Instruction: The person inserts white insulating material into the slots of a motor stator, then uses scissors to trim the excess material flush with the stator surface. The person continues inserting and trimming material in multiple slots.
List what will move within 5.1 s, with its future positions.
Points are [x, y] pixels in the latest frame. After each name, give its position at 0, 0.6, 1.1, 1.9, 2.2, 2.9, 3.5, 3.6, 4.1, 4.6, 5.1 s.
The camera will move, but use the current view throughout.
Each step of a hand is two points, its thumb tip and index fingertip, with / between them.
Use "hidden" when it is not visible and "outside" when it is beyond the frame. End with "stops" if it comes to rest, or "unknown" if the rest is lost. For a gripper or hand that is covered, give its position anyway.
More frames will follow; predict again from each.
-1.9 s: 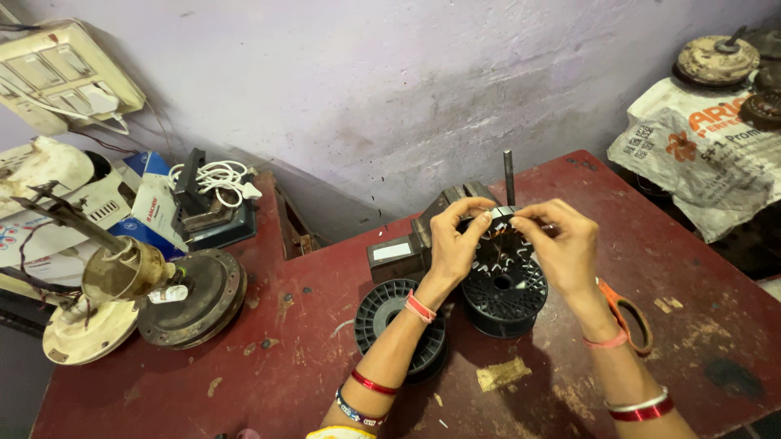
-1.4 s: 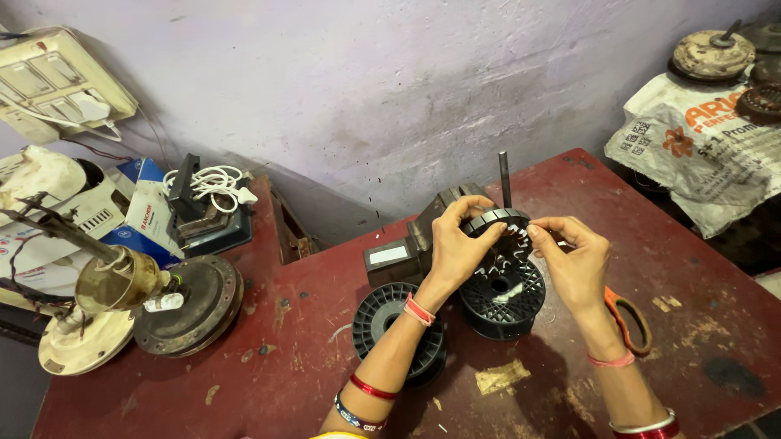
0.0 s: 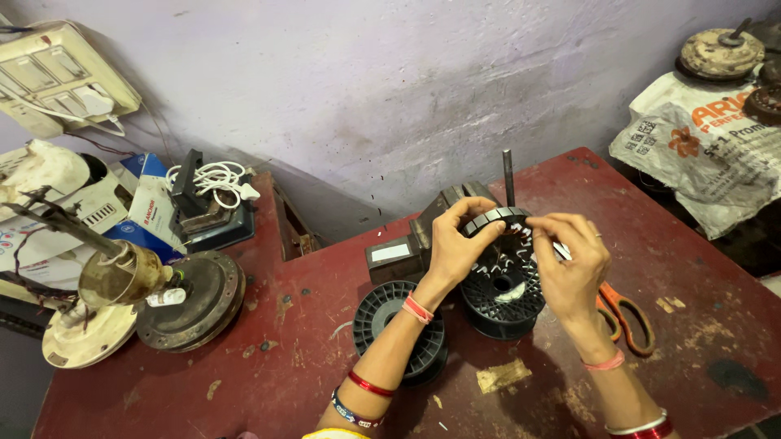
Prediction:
round slotted motor stator: [499, 240] [498, 239] [498, 239] [501, 241] [505, 242] [520, 228] [511, 239] stops
black spool with lattice-pattern flange: [502, 296] [502, 296] [502, 296] [502, 296] [502, 296] [520, 283] [511, 293] stops
left hand: [498, 224]/[492, 209] [500, 223]/[495, 206] [500, 224]/[496, 209] [501, 224]/[497, 211] [480, 210]/[497, 214] [479, 224]/[479, 222] [475, 240]/[473, 251] [474, 239]/[469, 252] [476, 242]/[477, 237] [476, 246]/[475, 238] [498, 260]/[487, 239]
right hand: [535, 229]/[529, 216] [526, 224]/[527, 207] [524, 224]/[528, 208] [526, 223]/[530, 210] [537, 225]/[533, 210] [542, 284]/[552, 250] [513, 318]/[529, 255] [509, 312]/[515, 270] [512, 314]/[515, 281] [513, 316]/[517, 286] [507, 320]/[513, 283]

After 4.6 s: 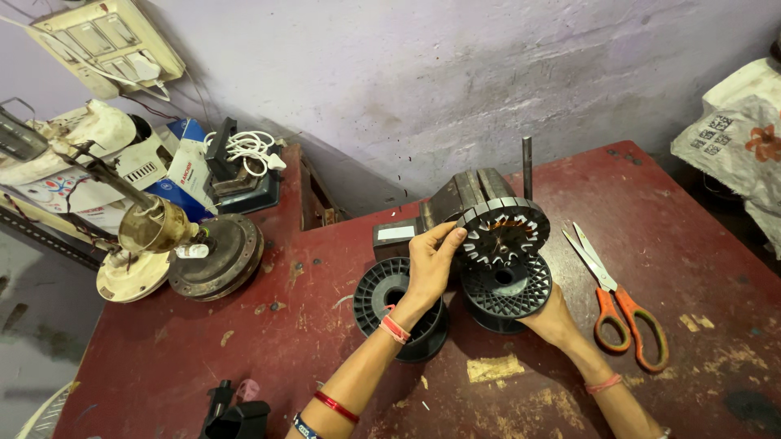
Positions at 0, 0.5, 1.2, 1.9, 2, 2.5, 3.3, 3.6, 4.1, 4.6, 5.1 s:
black spool with lattice-pattern flange: [505, 289] [502, 286] [500, 286] [502, 285] [508, 286] [501, 288] [517, 300] [523, 301] [556, 292] [557, 266] [557, 266]
left hand: [463, 231]/[466, 222] [482, 247]/[476, 225] [488, 237]/[486, 221] [484, 232]/[483, 216] [484, 232]/[483, 216] [484, 231]/[482, 215] [485, 235]/[482, 219] stops
right hand: [502, 307]/[513, 277] [494, 309]/[508, 273] [493, 304]/[502, 279] [496, 307]/[508, 270] [501, 307]/[509, 268] [488, 312]/[504, 276] [511, 322]/[525, 282] [516, 328]/[524, 286] [548, 314]/[560, 278] [604, 308]/[627, 290] [518, 213]/[510, 199]

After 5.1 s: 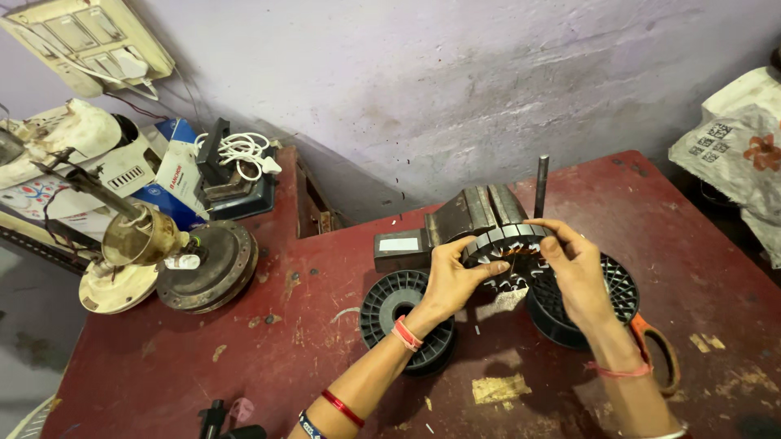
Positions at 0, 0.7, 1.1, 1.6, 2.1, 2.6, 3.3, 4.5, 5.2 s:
black spool with lattice-pattern flange: [581, 299] [581, 299] [581, 299] [556, 301] [510, 307] [514, 316] stops
left hand: [504, 266]/[499, 246] [505, 266]/[500, 248] [504, 264]/[500, 246] [506, 258]/[499, 239] [507, 263]/[502, 243] [510, 283]/[496, 243] outside [490, 283]/[515, 249] [494, 286]/[497, 280]
right hand: [538, 240]/[526, 222] [540, 235]/[533, 233] [594, 257]/[620, 221] [588, 309]/[578, 295] [549, 292]/[524, 289] [594, 216]/[593, 207] [548, 81]/[556, 89] [509, 267]/[516, 259] [545, 270]/[541, 261]

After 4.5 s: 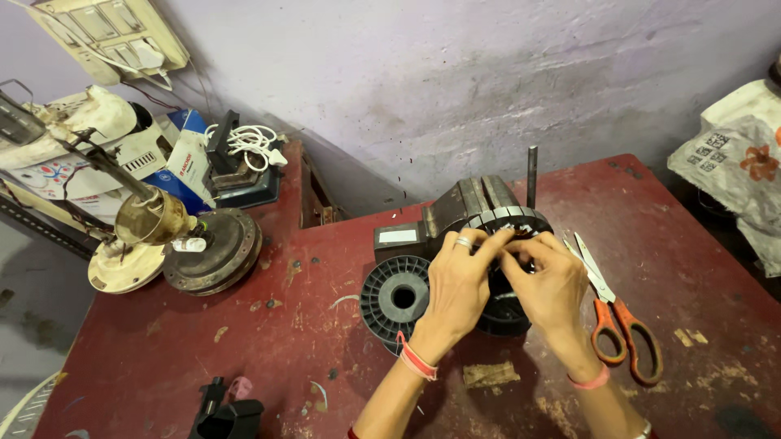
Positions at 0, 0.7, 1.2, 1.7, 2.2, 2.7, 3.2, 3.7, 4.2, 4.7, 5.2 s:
black ribbed spool of copper wire: [405, 305] [405, 305] [411, 304] [394, 334] [398, 332] [338, 345] [242, 286] [354, 308] [397, 333] [361, 328] [343, 374]
left hand: [483, 263]/[507, 230] [487, 269]/[491, 265] [409, 265]/[397, 246] [399, 324]/[370, 274] [422, 376]/[404, 279] [266, 325]/[311, 287] [243, 294]/[171, 278] [321, 323]/[295, 265] [330, 341]/[360, 266] [336, 336]/[315, 267] [285, 405]/[323, 313]
right hand: [502, 251]/[509, 244] [535, 252]/[531, 245] [503, 303]/[496, 299] [517, 308]/[519, 287] [443, 379]/[444, 309] [506, 341]/[496, 346] [591, 305]/[571, 297] [542, 425]/[499, 323] [475, 311]/[414, 332] [492, 319]/[490, 337] [557, 329]/[548, 335]

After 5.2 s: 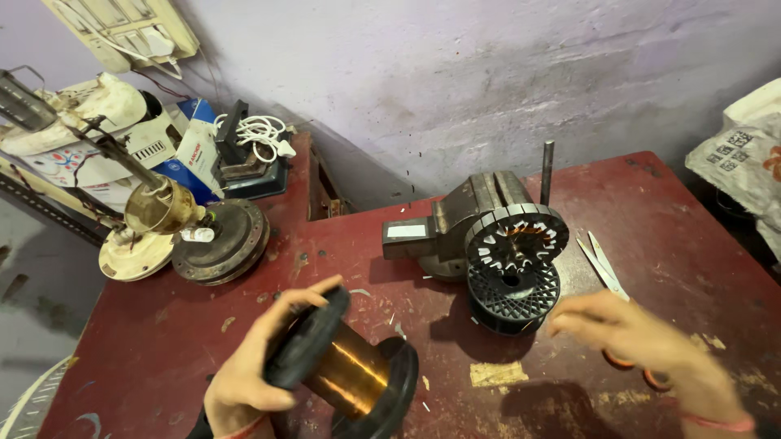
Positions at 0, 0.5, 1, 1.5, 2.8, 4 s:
black ribbed spool of copper wire: [345, 366] [388, 347] [405, 361] [401, 373] stops
left hand: [286, 395]/[326, 304] [406, 389]/[383, 290] [448, 416]/[412, 311] [481, 350]/[461, 276] [499, 264]/[512, 268] [474, 258]/[484, 255]
right hand: [564, 324]/[556, 330] [713, 366]/[682, 327] [595, 260]/[594, 247] [492, 251]/[518, 250] [503, 208]/[510, 195] [490, 191]/[495, 179]

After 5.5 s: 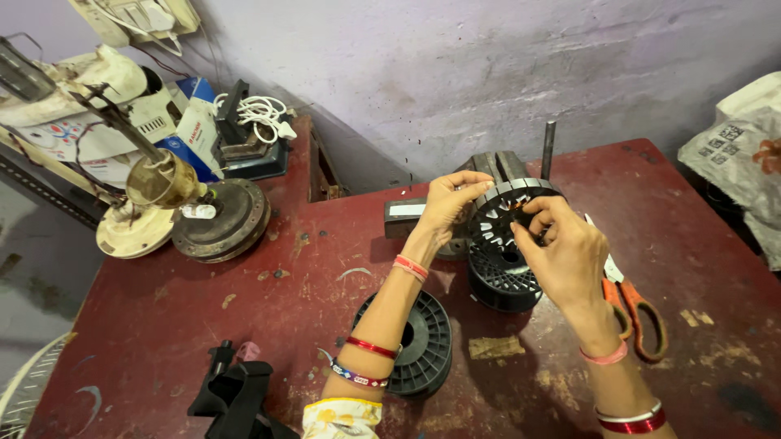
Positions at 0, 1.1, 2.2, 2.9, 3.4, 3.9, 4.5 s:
right hand: [520, 227]/[531, 215] [520, 224]/[526, 217] [523, 224]/[526, 224] [516, 220]/[519, 215] [519, 220]/[525, 211] [553, 188]/[558, 189] [525, 216]/[527, 204]

